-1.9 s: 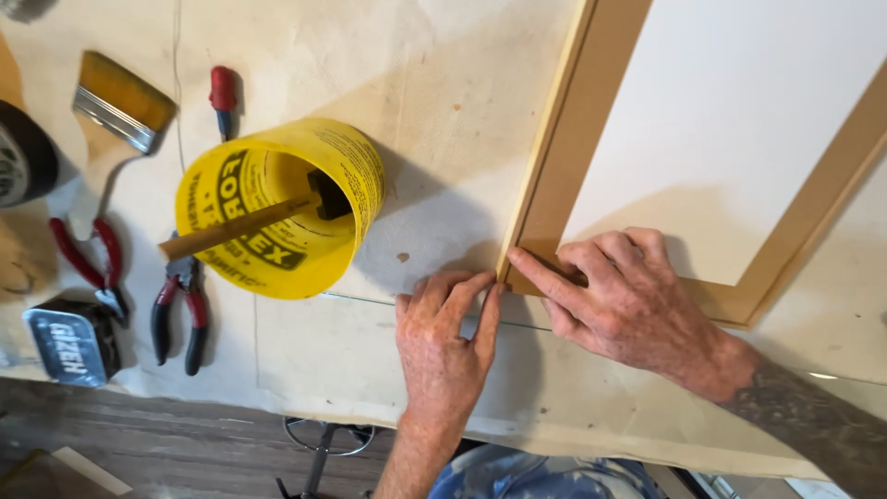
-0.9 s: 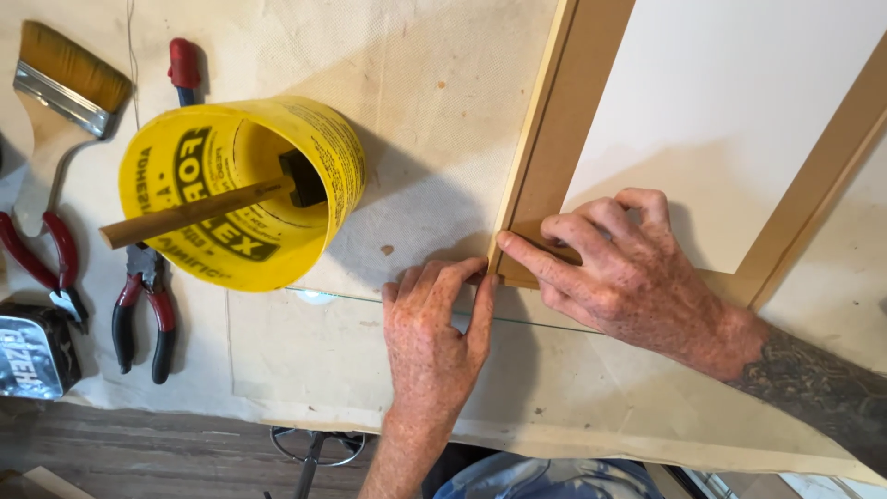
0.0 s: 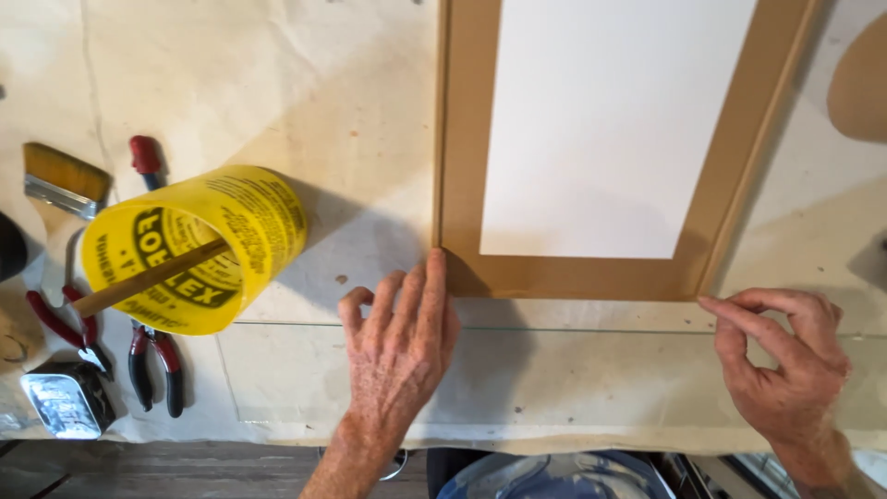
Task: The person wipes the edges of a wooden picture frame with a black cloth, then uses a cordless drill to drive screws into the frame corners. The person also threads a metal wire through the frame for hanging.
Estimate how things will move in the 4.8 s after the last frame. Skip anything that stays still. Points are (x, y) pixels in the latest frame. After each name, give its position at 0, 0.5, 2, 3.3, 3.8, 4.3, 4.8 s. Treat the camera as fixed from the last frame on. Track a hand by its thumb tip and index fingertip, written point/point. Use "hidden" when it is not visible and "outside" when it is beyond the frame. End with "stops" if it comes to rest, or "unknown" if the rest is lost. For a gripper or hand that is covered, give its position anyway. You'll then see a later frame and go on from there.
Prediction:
orange and black cordless drill: hidden (589, 20) hidden hidden hidden (614, 386) (552, 352)
left hand: (439, 289)/(434, 252) (442, 296)/(430, 260) (462, 294)/(450, 252) unknown
right hand: (731, 306)/(708, 302) (746, 302)/(731, 301) (751, 304)/(753, 253) outside unknown

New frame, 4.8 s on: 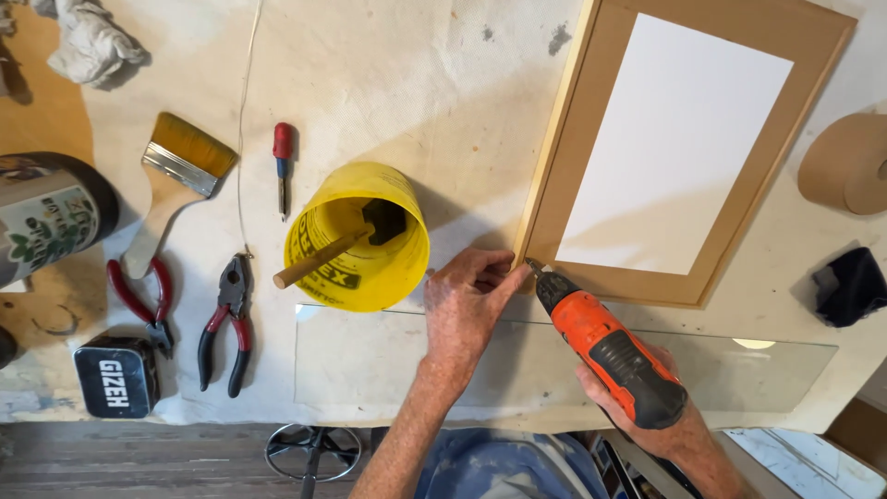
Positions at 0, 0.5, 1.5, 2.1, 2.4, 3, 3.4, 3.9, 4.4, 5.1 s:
orange and black cordless drill: (610, 347) (612, 342) (618, 325) (644, 308) (742, 381) (791, 379) (794, 369) (788, 371) (794, 393) (785, 381)
left hand: (525, 269)/(509, 263) (521, 266)/(513, 262) (526, 261)/(513, 259) (531, 258)/(517, 256) (536, 265)/(521, 258) (746, 294)/(711, 316) (739, 280)/(707, 304) (742, 277)/(714, 297) (739, 311)/(736, 275) (743, 293)/(714, 314)
right hand: (581, 374)/(607, 384) (587, 369)/(605, 376) (612, 364)/(622, 365) (615, 340)/(592, 315) (694, 408)/(703, 397) (762, 393)/(782, 399) (766, 389)/(778, 388) (757, 391)/(765, 384) (756, 404)/(764, 395) (759, 401)/(756, 375)

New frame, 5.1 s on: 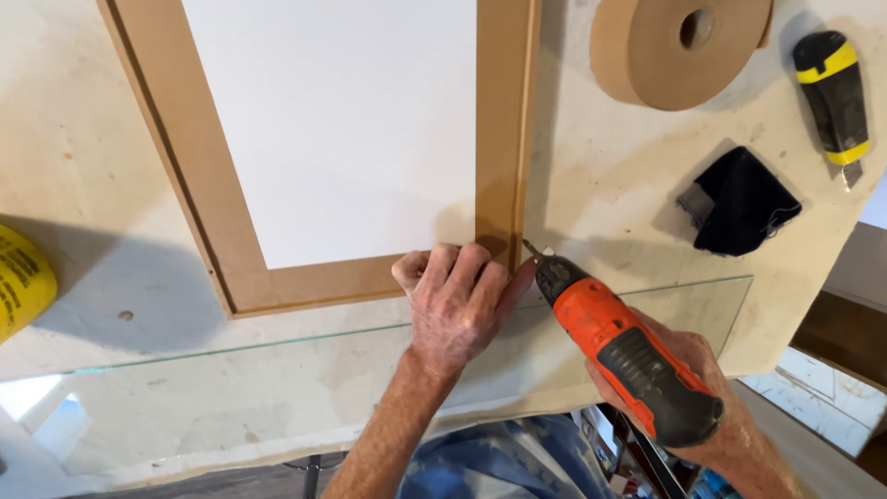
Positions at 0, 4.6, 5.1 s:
orange and black cordless drill: (626, 351) (175, 424) (520, 368)
left hand: (530, 256)/(490, 293) outside outside

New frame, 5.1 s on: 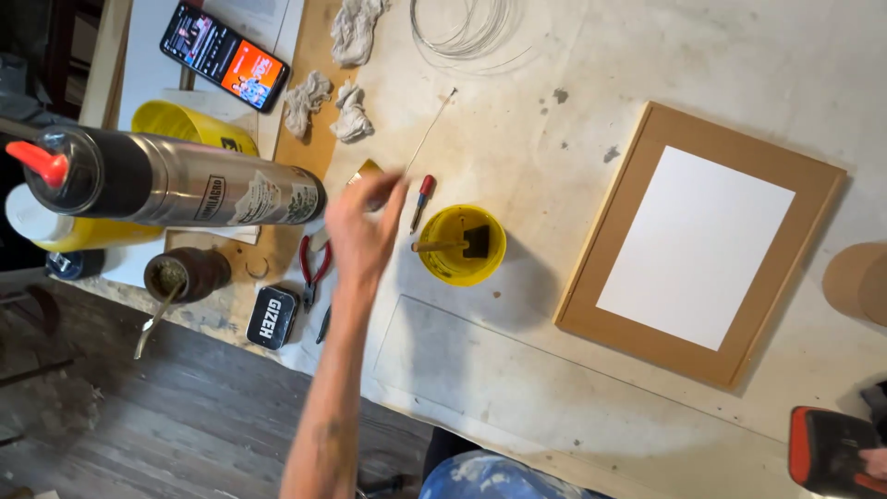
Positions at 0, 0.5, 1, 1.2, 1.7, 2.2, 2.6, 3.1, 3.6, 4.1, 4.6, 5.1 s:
orange and black cordless drill: (743, 441) outside (819, 497) outside outside (693, 446) (643, 388) (653, 382) (659, 387) stops
length of metal hanging wire: (420, 144) (452, 130) (506, 106) (551, 85) (825, 207) (696, 260) (658, 255) (645, 251) (640, 253) (632, 250) stops
left hand: (410, 181)/(402, 175) (458, 102)/(451, 95) (445, 56)/(450, 58) (512, 58)/(526, 58) (677, 236)/(679, 233) (585, 288)/(584, 287) (566, 289)/(564, 285) (562, 287)/(562, 281) (563, 289)/(564, 284) (560, 289)/(557, 273) stops

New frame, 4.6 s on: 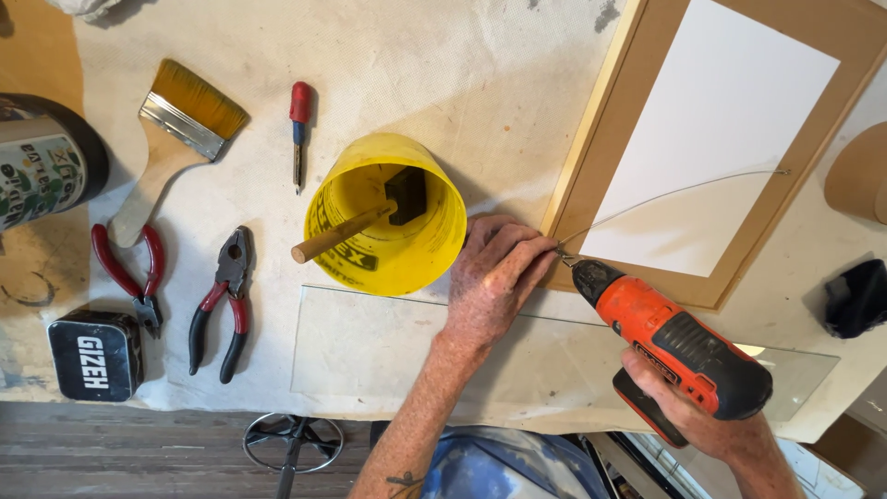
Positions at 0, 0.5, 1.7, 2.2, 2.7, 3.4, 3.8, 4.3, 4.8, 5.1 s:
orange and black cordless drill: (669, 342) (667, 339) (689, 328) (702, 326) (652, 333) (661, 333) (654, 334) (632, 331) (640, 331) (649, 317)
length of metal hanging wire: (665, 194) (662, 192) (637, 195) (645, 162) (675, 150) (654, 175) (666, 175) (688, 171) (688, 175) (683, 178)
left hand: (553, 247)/(551, 240) (549, 248)/(546, 240) (536, 249)/(529, 224) (536, 245)/(533, 217) (557, 250)/(551, 239) (542, 245)/(542, 230) (556, 248)/(551, 237) (562, 245)/(561, 239) stops
right hand: (630, 364)/(652, 368) (628, 371)/(646, 371) (676, 370)/(651, 341) (747, 334)/(673, 337) (633, 364)/(628, 332) (635, 364)/(647, 354) (633, 369)/(629, 319) (620, 365)/(618, 304) (627, 365)/(626, 303) (649, 365)/(643, 352)

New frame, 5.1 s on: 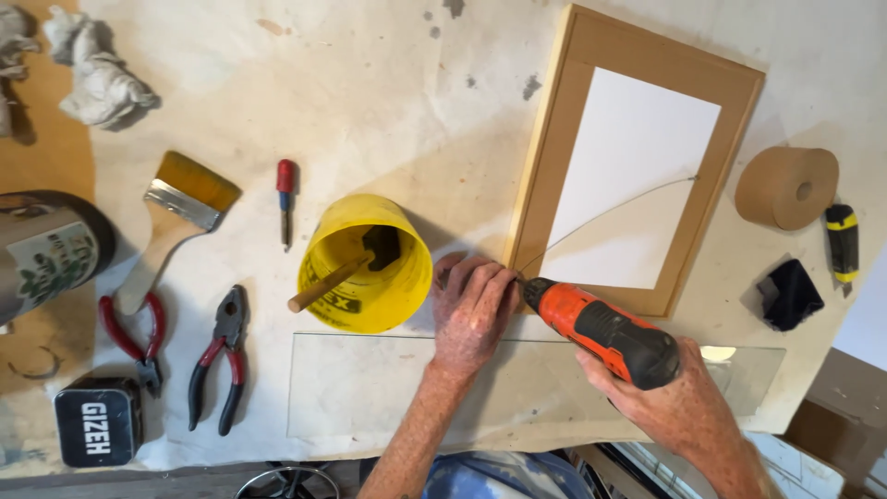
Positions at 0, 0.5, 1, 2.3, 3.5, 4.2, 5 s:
orange and black cordless drill: (601, 333) (605, 345) (614, 345) (713, 402) (736, 402) (623, 359) (603, 345)
length of metal hanging wire: (603, 213) (608, 216) (614, 219) (614, 227) (640, 235) (615, 253) (598, 250)
left hand: (516, 275)/(511, 270) (521, 279)/(515, 276) (521, 284)/(519, 281) (541, 315)/(540, 309) (609, 146)/(612, 148) (508, 269)/(522, 248) (481, 271)/(516, 244)
right hand: (607, 377)/(600, 366) (581, 378)/(622, 387) (582, 384)/(615, 343) (670, 436)/(723, 408) (704, 432)/(746, 405) (665, 354)/(606, 356) (590, 360)/(594, 338)

